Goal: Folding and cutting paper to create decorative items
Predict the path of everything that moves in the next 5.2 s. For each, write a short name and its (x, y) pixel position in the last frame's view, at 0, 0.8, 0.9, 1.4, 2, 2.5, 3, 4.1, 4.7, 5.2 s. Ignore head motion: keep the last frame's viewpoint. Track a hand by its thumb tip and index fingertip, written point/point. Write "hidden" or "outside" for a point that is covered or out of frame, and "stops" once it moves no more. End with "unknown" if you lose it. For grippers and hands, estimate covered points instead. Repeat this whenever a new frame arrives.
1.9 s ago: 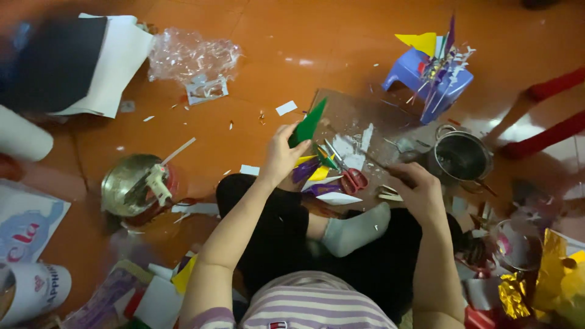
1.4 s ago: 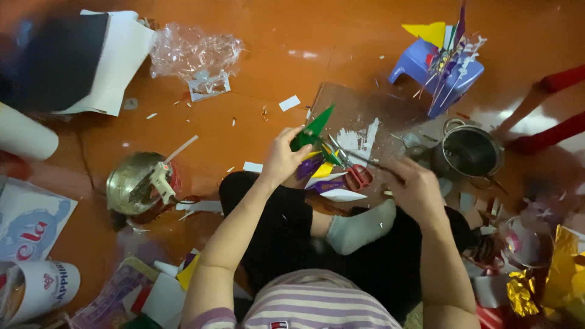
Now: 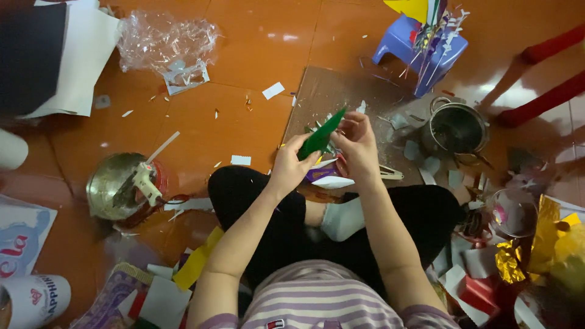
green folded paper boat: (322, 135) (324, 140) (325, 140) (316, 150) (294, 146) (296, 145) (304, 151) (322, 96) (317, 86) (317, 86)
bunch of colourful folded paper boats: (323, 171) (323, 171) (323, 171) (323, 171) (316, 155) (315, 156) (321, 155) (339, 92) (336, 74) (336, 74)
white folded paper boat: (333, 182) (333, 182) (333, 182) (333, 182) (333, 182) (321, 175) hidden hidden (349, 77) (349, 77)
left hand: (319, 153)/(317, 135) (318, 143)/(319, 141) (316, 141)/(319, 141) (307, 146)/(310, 143) (294, 138)/(293, 134) (292, 139)/(288, 139) (318, 153)/(310, 153) (338, 83)/(325, 79) (296, 140)/(293, 139) (262, 152)/(258, 141)
right hand: (329, 133)/(344, 117) (321, 138)/(326, 133) (320, 139)/(326, 134) (330, 129)/(329, 138) (330, 152)/(333, 150) (323, 167)/(332, 170) (316, 156)/(325, 152) (339, 98)/(347, 83) (364, 152)/(365, 150) (343, 127)/(342, 123)

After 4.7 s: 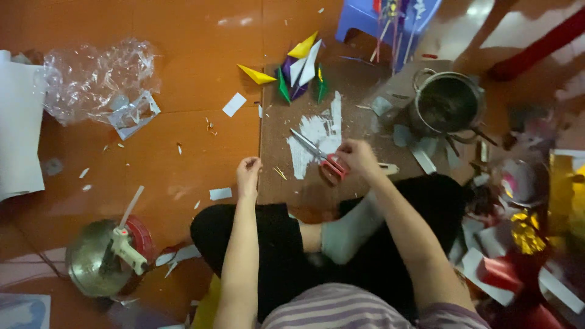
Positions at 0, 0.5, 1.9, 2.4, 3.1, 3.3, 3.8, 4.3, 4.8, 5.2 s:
white folded paper boat: (310, 63) (310, 63) (298, 52) stops
left hand: (260, 158)/(258, 156) (227, 183)/(219, 171) (234, 172)/(237, 174) (236, 171)/(237, 168) (351, 195)/(355, 186) (353, 195)/(351, 189) (355, 195)/(357, 185) (359, 195)/(359, 179) (351, 201)/(345, 188) (348, 201)/(341, 186)
right hand: (336, 157)/(337, 153) (307, 134)/(305, 128) (280, 58)/(302, 34) (352, 130)/(360, 131) (405, 205)/(414, 194) (406, 204)/(415, 195) (407, 202)/(416, 191) outside/(580, 284) outside outside

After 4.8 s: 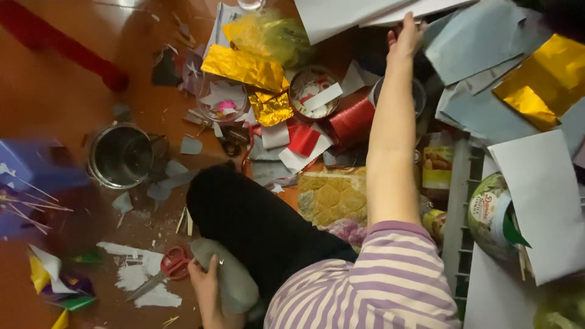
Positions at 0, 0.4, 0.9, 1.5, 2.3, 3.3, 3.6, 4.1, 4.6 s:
large red and white paper sheet: (411, 11) outside outside outside outside outside outside outside outside
left hand: (213, 255)/(202, 254) (214, 256)/(200, 255) (214, 262)/(197, 257) (217, 261)/(207, 256) outside outside outside outside outside
right hand: (411, 11)/(421, 12) (421, 4)/(418, 9) outside outside unknown

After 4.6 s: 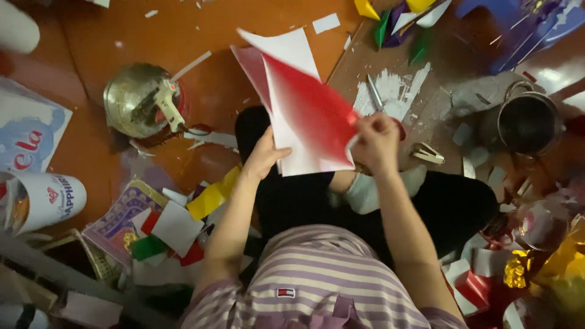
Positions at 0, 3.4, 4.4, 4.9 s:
large red and white paper sheet: (297, 105) (360, 82) (344, 30) (347, 14)
white hot glue gun: (168, 104) (168, 104) (179, 93) (142, 114)
left hand: (292, 151)/(282, 121) (308, 73)/(310, 47) (210, 87)/(196, 82) (166, 114)/(171, 119)
right hand: (357, 122)/(364, 127) outside (394, 70)/(410, 68) (405, 8)/outside

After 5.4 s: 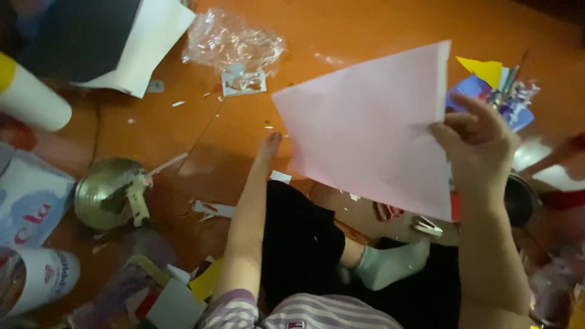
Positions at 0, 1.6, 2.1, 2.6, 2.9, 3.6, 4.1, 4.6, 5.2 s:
large red and white paper sheet: (375, 128) (286, 115) (270, 124) (236, 64) (274, 88) (260, 126) (263, 133) stops
left hand: (277, 128)/(282, 129) (215, 53)/(215, 52) (189, 60)/(189, 65) (115, 33)/(111, 13) (203, 130)/(203, 134) (205, 179)/(205, 183) (209, 186)/(198, 180) (263, 164)/(255, 148) (262, 162)/(255, 147)
right hand: (436, 126)/(453, 100) (403, 91)/(404, 97) (328, 137)/(332, 148) (380, 62)/(386, 64) (361, 94)/(367, 98) (326, 120)/(332, 119) (321, 127)/(318, 119) stops

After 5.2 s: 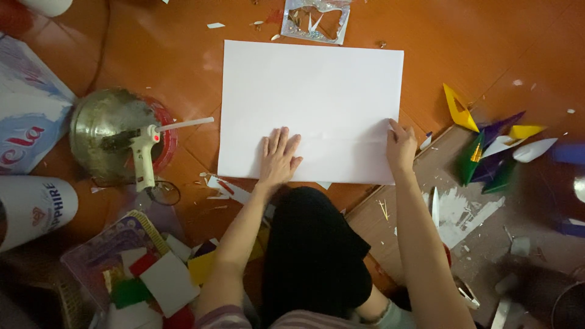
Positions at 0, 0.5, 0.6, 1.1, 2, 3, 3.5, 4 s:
large red and white paper sheet: (311, 111) (311, 112) (312, 112) (309, 110) (320, 113) (329, 126) (327, 119) (350, 71)
left hand: (302, 158)/(300, 135) (303, 158)/(299, 136) (303, 158)/(300, 136) (303, 159)/(301, 135) (256, 137)/(255, 130) (243, 85)/(240, 91) (242, 78)/(240, 82) (246, 107)/(242, 113)
right hand: (390, 131)/(390, 119) (391, 131)/(391, 119) (390, 131)/(391, 119) (390, 133)/(391, 121) (387, 132)/(387, 124) (412, 109)/(419, 117) (417, 106)/(420, 113) (452, 115)/(452, 121)

